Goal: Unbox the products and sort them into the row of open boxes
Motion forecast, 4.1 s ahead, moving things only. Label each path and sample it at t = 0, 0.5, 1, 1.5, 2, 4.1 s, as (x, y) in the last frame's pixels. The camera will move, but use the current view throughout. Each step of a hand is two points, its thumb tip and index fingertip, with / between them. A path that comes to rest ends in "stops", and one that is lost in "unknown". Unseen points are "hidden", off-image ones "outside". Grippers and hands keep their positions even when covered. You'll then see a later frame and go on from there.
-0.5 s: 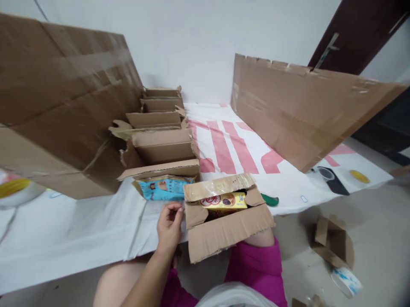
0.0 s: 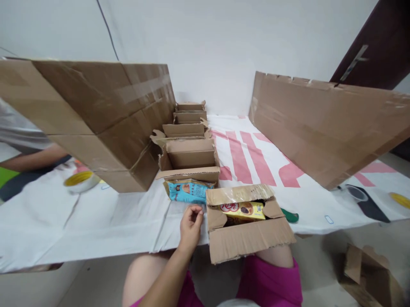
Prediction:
yellow snack carton: (242, 211) (242, 211) (242, 211) (243, 205) (244, 211) (249, 199)
left hand: (202, 210)/(201, 210) (202, 212)/(201, 212) (205, 224)/(205, 203) (221, 235)/(208, 202) (221, 237)/(207, 200) (220, 240)/(207, 199)

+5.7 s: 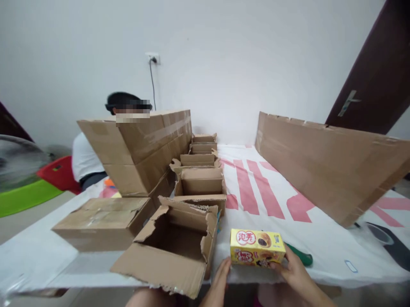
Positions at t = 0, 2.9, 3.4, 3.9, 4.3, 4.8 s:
small cardboard box with torn flaps: (174, 243) (199, 199) (201, 189) stops
yellow snack carton: (257, 247) hidden (233, 252) (209, 227) (193, 211) (193, 211)
small taped cardboard box: (106, 223) (106, 223) (106, 223) (106, 223) (106, 223) (114, 224)

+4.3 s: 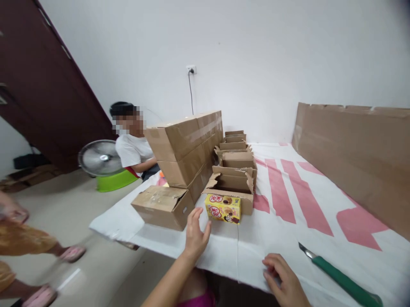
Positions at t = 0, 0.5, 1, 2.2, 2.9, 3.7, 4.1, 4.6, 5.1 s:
small taped cardboard box: (163, 206) (164, 207) (197, 243) (264, 240) (263, 240) (263, 241) stops
green utility knife: (340, 277) (340, 277) (340, 277) (309, 222) (257, 213) (258, 220) (268, 222) (282, 224) (281, 212)
left hand: (206, 220)/(200, 209) (143, 201)/(137, 199) (172, 237)/(172, 220) (233, 224)/(231, 221) (234, 224)/(230, 226) (231, 224)/(231, 228) stops
right hand: (267, 272)/(263, 266) (266, 273)/(263, 268) (266, 286)/(264, 256) (318, 232)/(309, 214) (268, 214)/(258, 215) (265, 222)/(261, 224) (276, 223)/(277, 226) (290, 226)/(290, 230) (290, 215)/(287, 218)

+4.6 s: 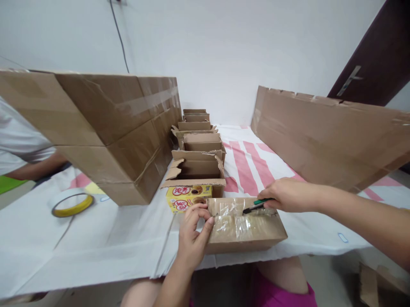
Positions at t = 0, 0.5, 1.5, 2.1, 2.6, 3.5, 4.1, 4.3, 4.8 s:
small taped cardboard box: (243, 224) (244, 224) (245, 224) (250, 225) (250, 225) (250, 218) (253, 225) (256, 232) (252, 229)
green utility knife: (259, 204) (260, 193) hidden (258, 210) (258, 211) (290, 194) (300, 225) (300, 225) hidden
left hand: (210, 218)/(210, 222) (210, 219)/(210, 223) (212, 220)/(211, 223) (215, 220)/(215, 224) (217, 218)/(217, 222) (218, 218)/(218, 220) (215, 246)/(220, 242) (234, 255)/(230, 246) (232, 258)/(210, 199)
right hand: (267, 204)/(265, 208) (268, 194)/(264, 197) unknown

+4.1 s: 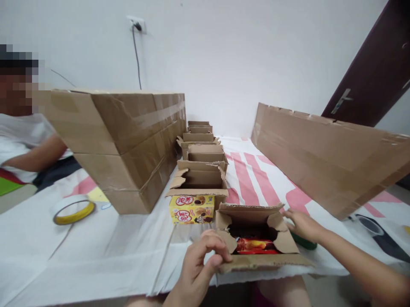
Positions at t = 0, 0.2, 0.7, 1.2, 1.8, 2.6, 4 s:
small taped cardboard box: (258, 237) (260, 245) (256, 241) (257, 241) (257, 245) (252, 239) (254, 241)
left hand: (220, 257)/(225, 254) (238, 269)/(234, 259) (236, 274)/(214, 210) (236, 272)/(208, 209) (233, 269)/(214, 217) (237, 267)/(230, 235) (232, 280)/(232, 224)
right hand: (286, 222)/(282, 217) (284, 185)/(279, 174) (252, 242)/(240, 221) (241, 247)/(227, 235) (226, 255)/(208, 231) (268, 246)/(273, 246) (281, 224)/(269, 218)

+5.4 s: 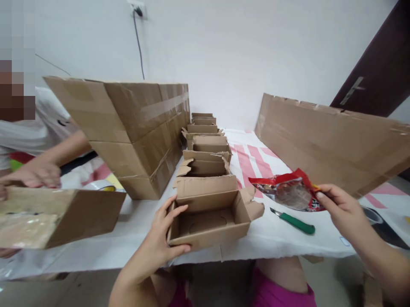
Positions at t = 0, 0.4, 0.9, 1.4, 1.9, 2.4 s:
red snack bag: (288, 191) (283, 233) (278, 242) (287, 240) (269, 155) (250, 146)
left hand: (189, 239)/(187, 208) (183, 231)/(187, 207) (232, 252)/(248, 226) (270, 211)/(274, 195) (272, 152)/(255, 144) (248, 147)/(236, 134)
right hand: (316, 192)/(312, 192) (296, 221)/(292, 217) (293, 241)/(288, 227) (297, 228)/(295, 232) (280, 154)/(277, 150) (268, 143)/(262, 144)

